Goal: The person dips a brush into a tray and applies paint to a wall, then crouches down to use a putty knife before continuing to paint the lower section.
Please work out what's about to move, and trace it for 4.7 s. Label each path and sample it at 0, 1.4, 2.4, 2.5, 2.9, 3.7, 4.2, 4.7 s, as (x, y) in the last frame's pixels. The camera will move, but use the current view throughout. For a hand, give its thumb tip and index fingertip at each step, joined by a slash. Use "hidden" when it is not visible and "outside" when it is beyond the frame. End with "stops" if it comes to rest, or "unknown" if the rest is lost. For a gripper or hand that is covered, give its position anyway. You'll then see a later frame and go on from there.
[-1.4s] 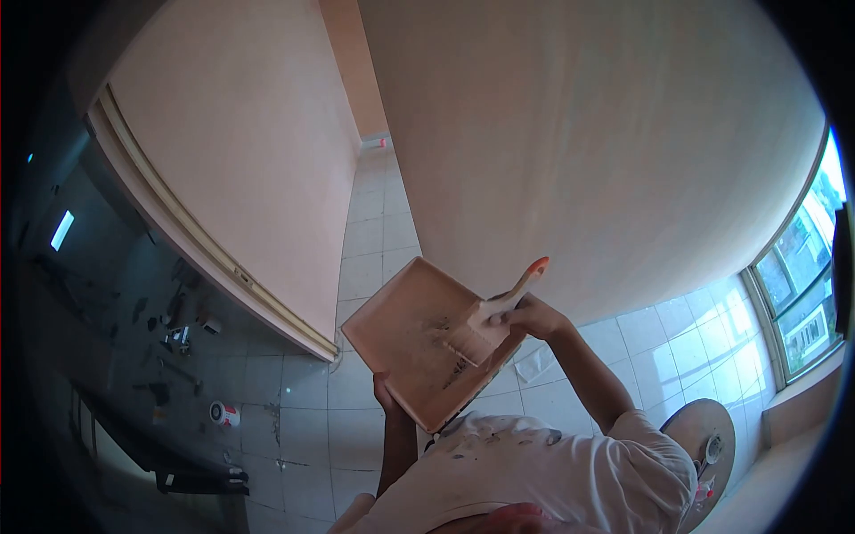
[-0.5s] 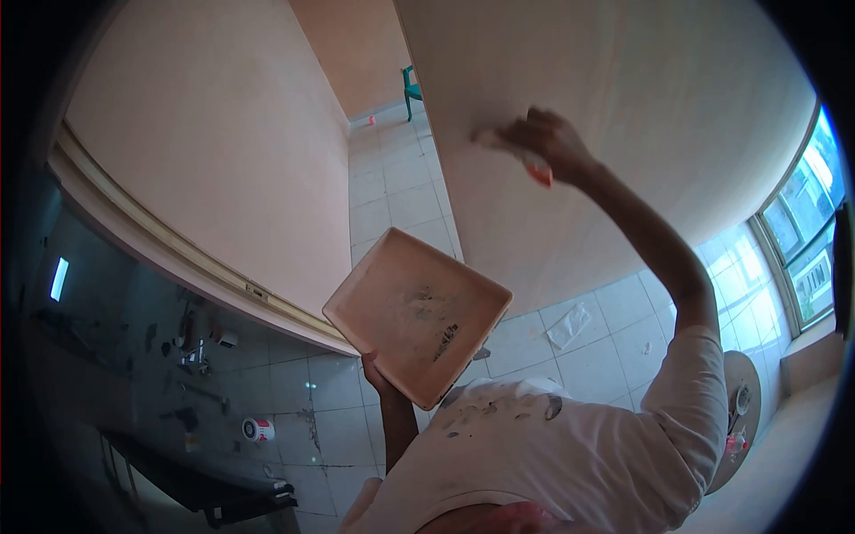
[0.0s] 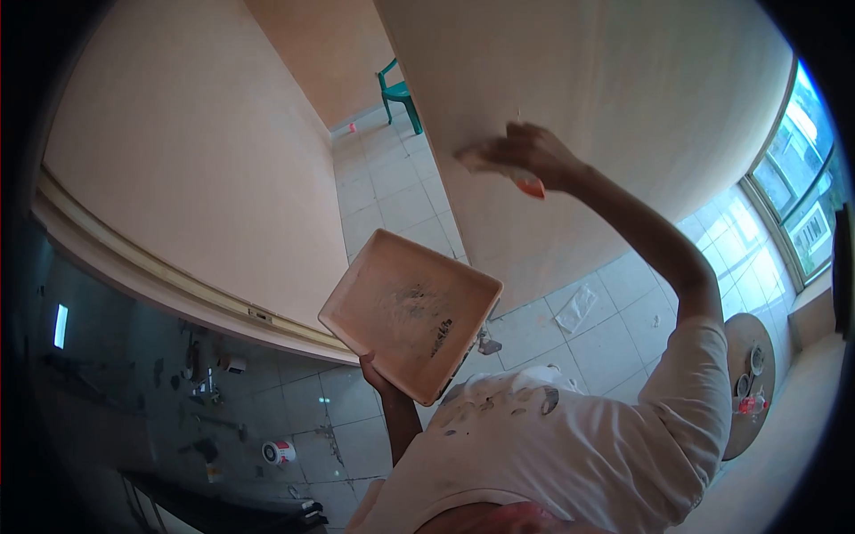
peach paint tray: (412, 315) (421, 312) (430, 305) (431, 304) (431, 305) (430, 303) (433, 304) (438, 302)
paintbrush with orange-tipped handle: (497, 167) (550, 75) (548, 119) (574, 59) (554, 176) (564, 124) (493, 65) (604, 342)
left hand: (370, 353)/(377, 327) (387, 352)/(392, 328) (399, 345)/(405, 321) (399, 342)/(404, 318) (400, 341)/(405, 318) (400, 345)/(405, 318) (401, 350)/(402, 324) (405, 346)/(410, 324)
right hand: (507, 163)/(482, 146) (544, 85)/(527, 57) (554, 125)/(543, 107) (564, 74)/(556, 55) (559, 173)/(545, 160) (562, 122)/(548, 109) (501, 70)/(486, 54) (577, 334)/(587, 326)

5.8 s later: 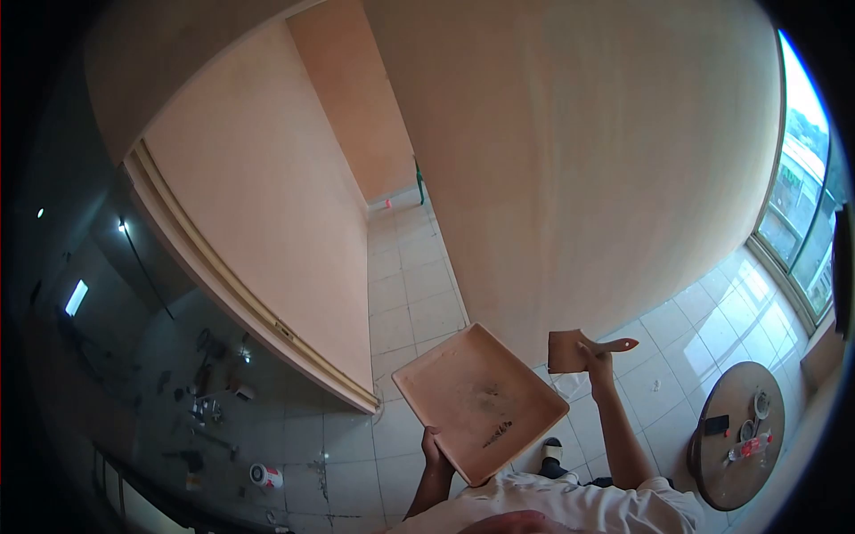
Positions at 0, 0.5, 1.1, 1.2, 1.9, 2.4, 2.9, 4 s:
peach paint tray: (480, 402) (493, 401) (532, 404) (533, 408) (544, 421) (549, 398) stops
paintbrush with orange-tipped handle: (581, 350) (618, 393) (612, 449) (612, 461) (594, 429) hidden hidden (585, 402)
left hand: (439, 430)/(448, 413) (455, 427)/(462, 417) (508, 426)/(512, 424) (517, 434)/(518, 431) (530, 440)/(532, 443) (536, 418)/(539, 423) (501, 394)/(502, 389) (442, 312)/(461, 304)
right hand: (579, 347)/(577, 343) (638, 371)/(623, 378) (615, 438)/(616, 450) (616, 446)/(618, 459) (601, 423)/(597, 430) (584, 406)/(583, 413) (575, 407)/(575, 414) (587, 398)/(586, 405)

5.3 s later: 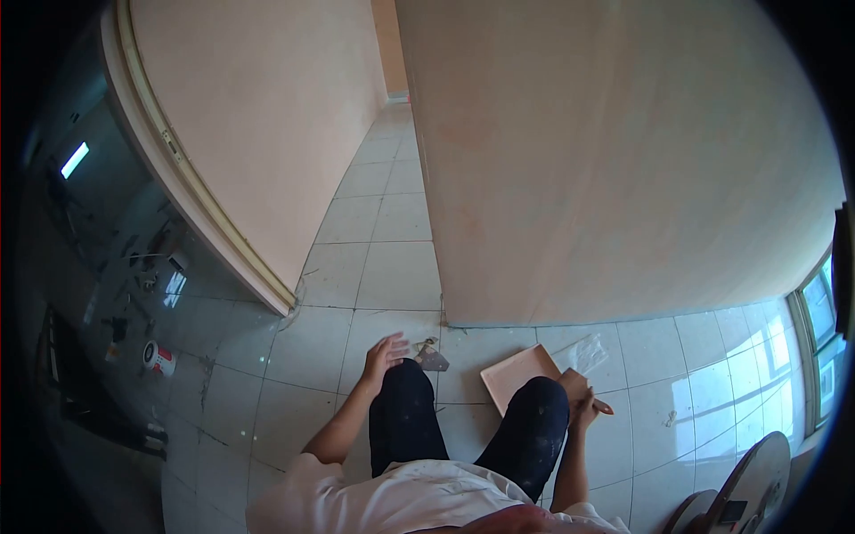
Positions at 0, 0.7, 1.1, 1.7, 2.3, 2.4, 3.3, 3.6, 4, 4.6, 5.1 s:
paintbrush with orange-tipped handle: (581, 392) (604, 316) (561, 241) (516, 217) outside outside (496, 13) hidden outside outside outside
left hand: (389, 338)/(403, 335) (396, 379)/(398, 377) (483, 332)/(476, 288) (526, 224)/(523, 208) outside outside (462, 1)/outside outside outside outside outside
right hand: (594, 388)/(584, 396) (609, 310)/(614, 321) (570, 232)/(572, 235) (566, 353)/(568, 351) (554, 416)/(554, 417) (556, 418)/(557, 419) (559, 414)/(557, 415) stops

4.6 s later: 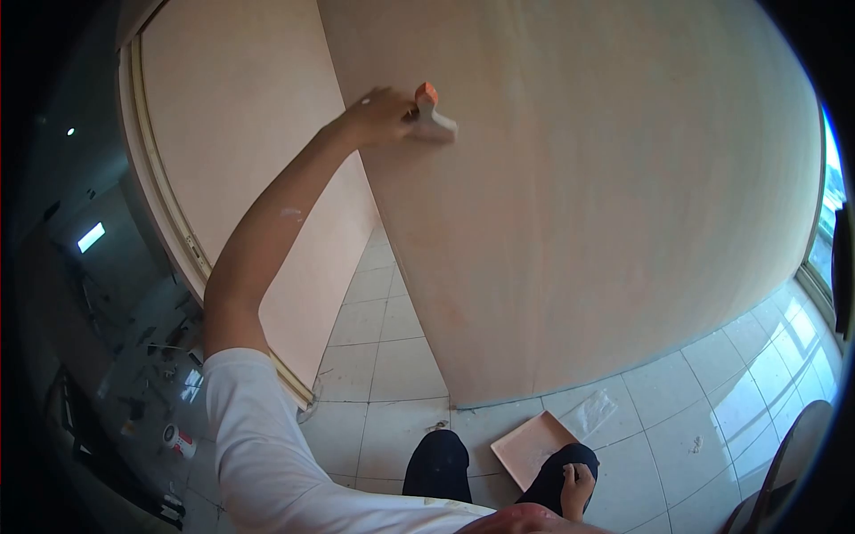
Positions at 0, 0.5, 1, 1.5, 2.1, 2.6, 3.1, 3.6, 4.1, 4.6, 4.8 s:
paintbrush with orange-tipped handle: (430, 119) (446, 111) (437, 32) (436, 9) (421, 11) outside (470, 105) (518, 357) (524, 439) (584, 437) (575, 468)
left hand: (414, 119)/(405, 117) (440, 116)/(431, 110) (431, 38)/(421, 24) (428, 30)/(422, 19) (419, 24)/(411, 16) (414, 18)/(411, 9) (468, 118)/(453, 109) (514, 363)/(513, 356) (515, 445)/(518, 436) (439, 451)/(444, 445) (444, 455)/(447, 450)
right hand: (571, 467)/(569, 470) (565, 465)/(564, 468) (562, 464)/(561, 467) (561, 465)/(561, 467) (568, 466)/(567, 468) (573, 468)/(571, 470) (639, 490)/(628, 477) (631, 493)/(631, 491) (520, 437)/(525, 433) (585, 431)/(583, 429) (583, 459)/(584, 461)

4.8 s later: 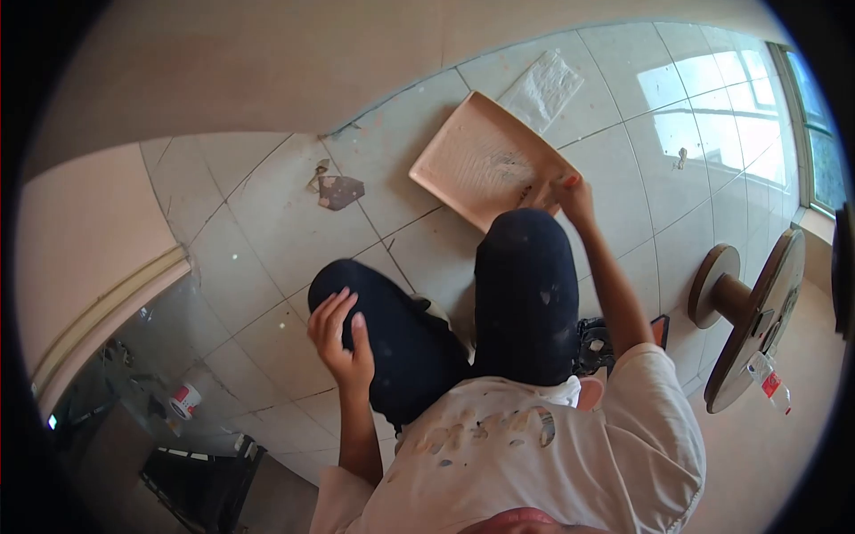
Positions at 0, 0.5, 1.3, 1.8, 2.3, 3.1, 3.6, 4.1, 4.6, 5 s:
paintbrush with orange-tipped handle: (545, 192) (554, 192) (603, 194) (593, 172) (733, 30) hidden hidden hidden hidden hidden
left hand: (358, 315)/(355, 299) (347, 326)/(348, 315) (331, 285)/(332, 275) (334, 270)/(335, 263) (320, 275)/(318, 264) (303, 250)/(308, 240) (287, 253)/(293, 245) (282, 267)/(286, 259) (285, 253)/(292, 245) (283, 256)/(289, 248)
right hand: (555, 179)/(556, 179) (554, 187)/(554, 185) (622, 199)/(606, 179) (607, 171)/(598, 161) (757, 60)/(740, 33) unknown

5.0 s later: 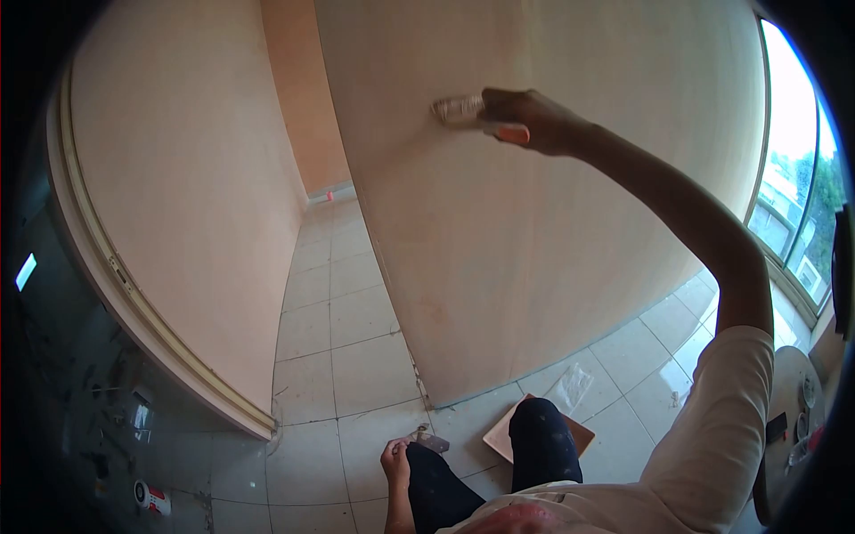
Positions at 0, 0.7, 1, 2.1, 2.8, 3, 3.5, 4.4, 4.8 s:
paintbrush with orange-tipped handle: (473, 116) (446, 126) (445, 100) (411, 138) (352, 87) (379, 223) (487, 309) (574, 378) (578, 452)
right hand: (491, 129)/(492, 117) (452, 136)/(443, 123) (452, 98)/(451, 82) (426, 155)/(412, 144) (350, 99)/(346, 96) (387, 222)/(384, 208) unknown

